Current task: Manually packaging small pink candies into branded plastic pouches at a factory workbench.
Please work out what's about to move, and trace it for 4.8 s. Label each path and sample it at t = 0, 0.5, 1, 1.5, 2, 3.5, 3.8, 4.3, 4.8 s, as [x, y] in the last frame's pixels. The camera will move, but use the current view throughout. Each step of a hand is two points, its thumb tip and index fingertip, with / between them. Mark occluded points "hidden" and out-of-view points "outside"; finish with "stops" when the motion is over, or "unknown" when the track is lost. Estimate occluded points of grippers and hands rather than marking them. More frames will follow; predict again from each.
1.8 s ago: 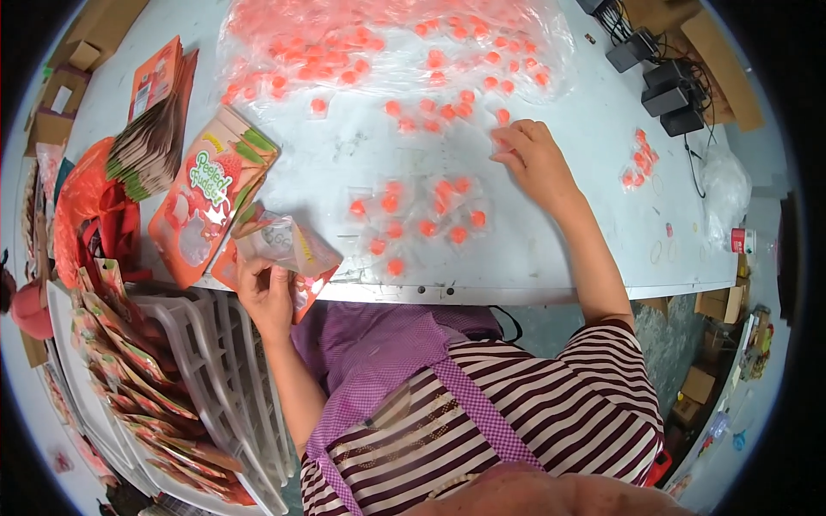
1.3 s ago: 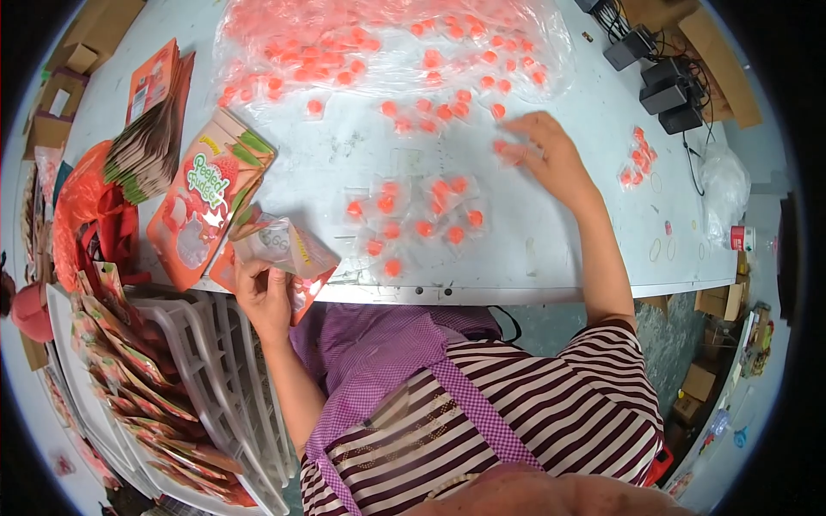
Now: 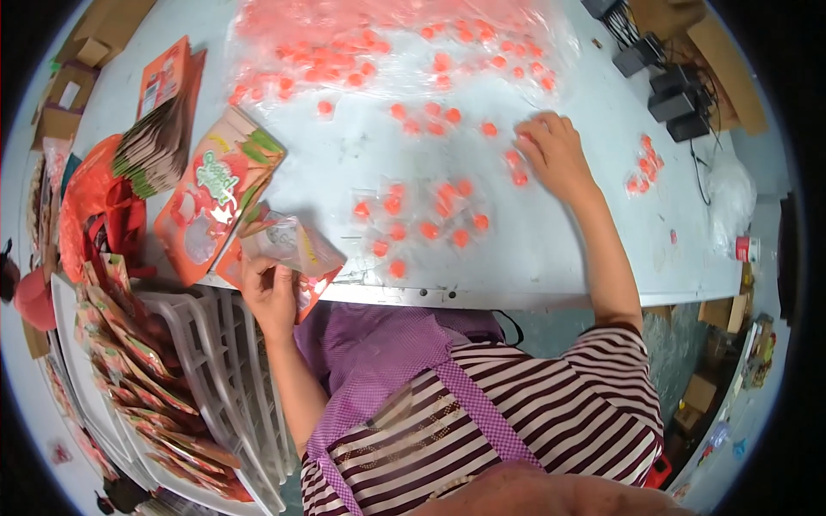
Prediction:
orange printed candy pouch: [287, 257] [290, 256] [291, 256] [292, 257] [290, 255] [313, 239] [328, 224] [323, 243] [330, 241]
handful of wrapped pink candies: hidden hidden hidden hidden [503, 181] [507, 146] [347, 166] [310, 167] hidden
left hand: [282, 260]/[274, 260] [287, 261]/[279, 262] [289, 259]/[280, 262] [289, 257]/[281, 260] [287, 258]/[279, 261] [324, 249]/[315, 241] [334, 229]/[327, 218] [328, 209]/[322, 199] [336, 209]/[330, 199]
right hand: [525, 144]/[525, 133] [478, 130]/[473, 109] [466, 144]/[461, 116] [431, 154]/[418, 125] [502, 170]/[494, 136] [493, 136]/[498, 147] [342, 128]/[340, 140] [336, 178]/[334, 181] [338, 173]/[346, 187]

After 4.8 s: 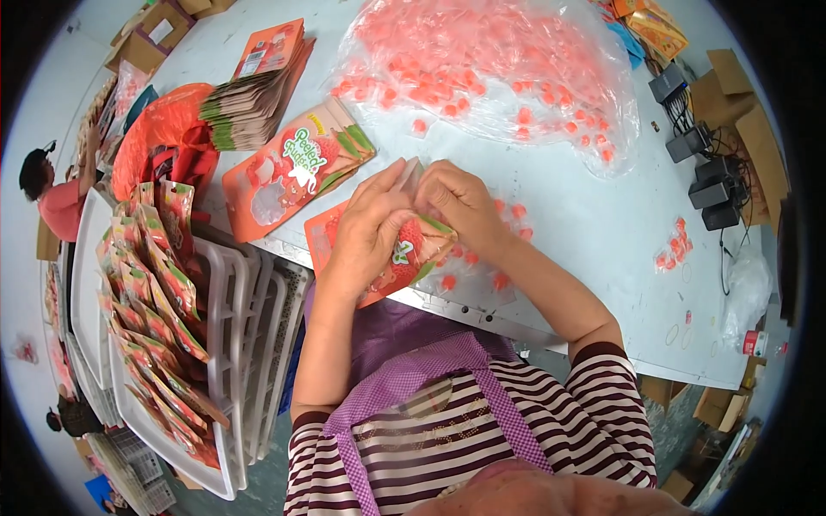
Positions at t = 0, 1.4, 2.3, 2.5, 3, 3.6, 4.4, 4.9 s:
orange printed candy pouch: [398, 240] [323, 210] [433, 208] [444, 207] [429, 214] [421, 224] [405, 202] [432, 207]
handful of wrapped pink candies: hidden [470, 231] [513, 197] [540, 170] [464, 173] hidden hidden hidden
handful of wrapped pink candies: hidden hidden [509, 247] [509, 247] [509, 247] [509, 247] [497, 250] [513, 208]
left hand: [411, 214]/[408, 204] [289, 217]/[287, 212] [419, 223]/[416, 217] [438, 228]/[437, 216] [435, 213]/[430, 205] [419, 209]/[416, 203] [381, 217]/[370, 215] [413, 220]/[414, 215]
right hand: [424, 183]/[425, 198] [418, 278]/[401, 219] [497, 189]/[501, 202] [560, 120]/[550, 147] [474, 151]/[481, 139] [437, 208]/[425, 188] [480, 290]/[478, 232] [496, 207]/[501, 200]

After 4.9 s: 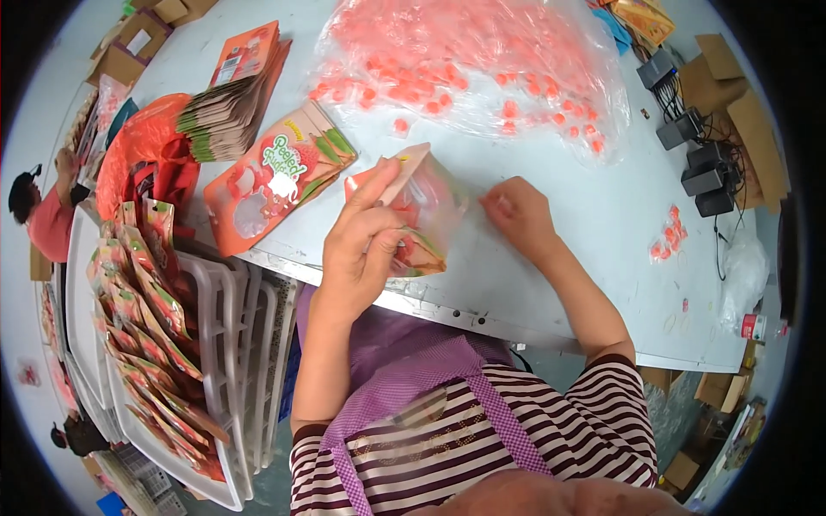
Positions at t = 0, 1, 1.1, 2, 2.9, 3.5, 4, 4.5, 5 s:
orange printed candy pouch: [416, 213] [426, 209] [425, 209] [363, 203] [364, 214] [341, 210] [338, 324] [357, 364] [315, 328]
handful of wrapped pink candies: [501, 206] [502, 171] [497, 168] [476, 194] hidden hidden hidden hidden hidden
left hand: [397, 227]/[397, 223] [419, 214]/[422, 208] [420, 213]/[422, 206] [326, 221]/[317, 215] [335, 239]/[326, 235] [317, 222]/[310, 215] [314, 308]/[307, 304] [360, 343]/[358, 348] [337, 384]/[284, 318]
right hand: [484, 205]/[489, 197] [511, 138]/[484, 143] [496, 141]/[474, 136] [484, 227]/[478, 225] [457, 175]/[452, 182] [377, 239]/[363, 204] [384, 302]/[385, 301] [380, 347]/[361, 334] [362, 325]/[344, 330]

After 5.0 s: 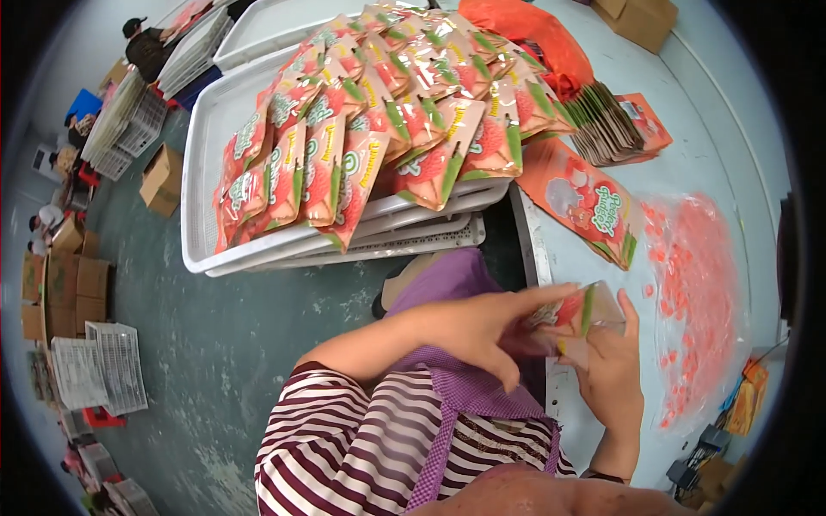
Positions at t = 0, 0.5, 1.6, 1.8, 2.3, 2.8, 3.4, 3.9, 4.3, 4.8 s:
orange printed candy pouch: [561, 322] [544, 321] [478, 295] [472, 297] [478, 318] [470, 323] stops
left hand: [532, 365]/[573, 298] [501, 318]/[523, 297] [434, 312]/[445, 292] [427, 303]/[431, 289] [444, 338]/[452, 310] [454, 335]/[460, 320] [452, 341]/[460, 326] [460, 341]/[469, 328] [457, 342]/[465, 330] [442, 341]/[450, 324]
right hand: [565, 353]/[563, 344] [546, 354]/[563, 331] [508, 299]/[512, 294] [508, 297]/[509, 297] [519, 313]/[521, 317] [495, 332]/[498, 317] [491, 331]/[493, 326] [490, 334]/[493, 332] [492, 335]/[496, 329] [505, 331]/[509, 321]

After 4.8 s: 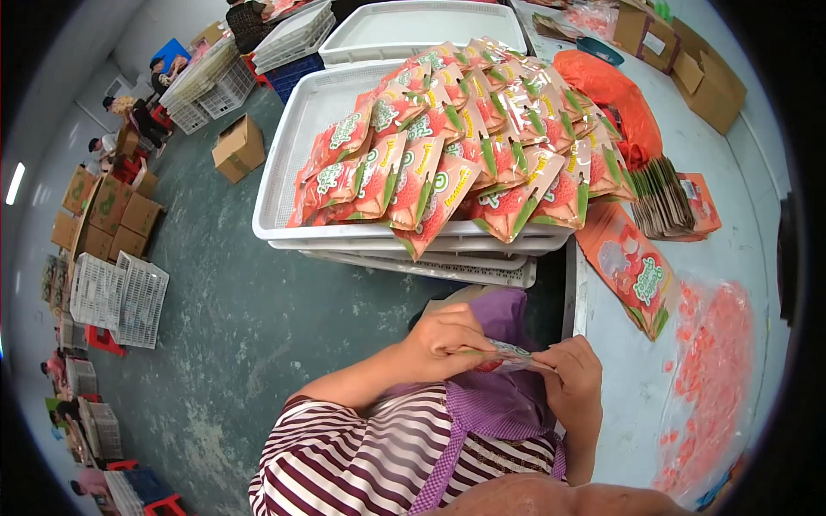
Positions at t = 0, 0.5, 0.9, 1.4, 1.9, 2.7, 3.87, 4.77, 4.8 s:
orange printed candy pouch: [503, 357] [494, 365] [372, 218] [334, 40] [393, 73] [389, 71] hidden hidden hidden
orange printed candy pouch: [629, 267] [629, 267] [629, 267] [629, 267] [629, 267] [629, 267] [629, 267] [604, 312] [604, 311]
left hand: [478, 360]/[490, 346] [461, 373]/[488, 334] [339, 257]/[348, 234] [338, 53]/[336, 48] [360, 74]/[358, 69] [355, 104]/[359, 99] [345, 231]/[390, 215] [568, 346]/[589, 329] [568, 345]/[589, 329]
right hand: [535, 365]/[542, 355] [538, 365]/[543, 358] [586, 325]/[591, 318] [559, 327]/[568, 326] [553, 333]/[568, 328] [550, 329]/[565, 323] [564, 321]/[569, 318] [622, 364]/[636, 357] [626, 360]/[637, 355]

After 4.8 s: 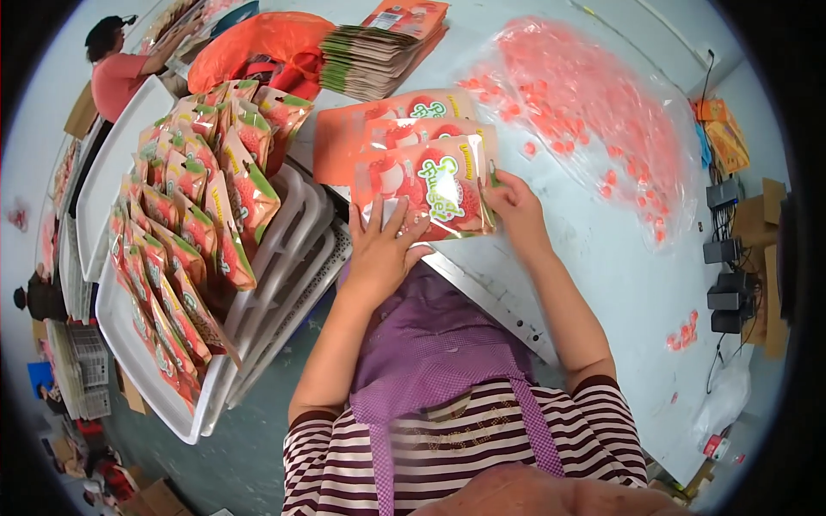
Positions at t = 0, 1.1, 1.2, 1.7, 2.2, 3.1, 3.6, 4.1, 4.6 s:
orange printed candy pouch: [421, 191] [418, 253] [405, 240] [405, 246] [403, 221] [431, 234] [437, 235] [419, 232] [427, 232]
handful of wrapped pink candies: hidden hidden hidden hidden hidden hidden [625, 154] [585, 200] [560, 238]
left hand: [425, 251]/[426, 219] [424, 273]/[420, 260] [425, 278]/[418, 254] [397, 259]/[385, 248] [410, 284]/[441, 280] [423, 225]/[424, 219] [423, 231]/[424, 227] [414, 224]/[419, 219] [421, 222]/[423, 215]
right hand: [489, 195]/[494, 178] [433, 280]/[448, 272] [432, 280]/[443, 268] [434, 283]/[432, 262] [449, 253]/[446, 207] [632, 176]/[633, 174] [617, 138]/[618, 141] [580, 207]/[583, 197] [522, 273]/[527, 246]

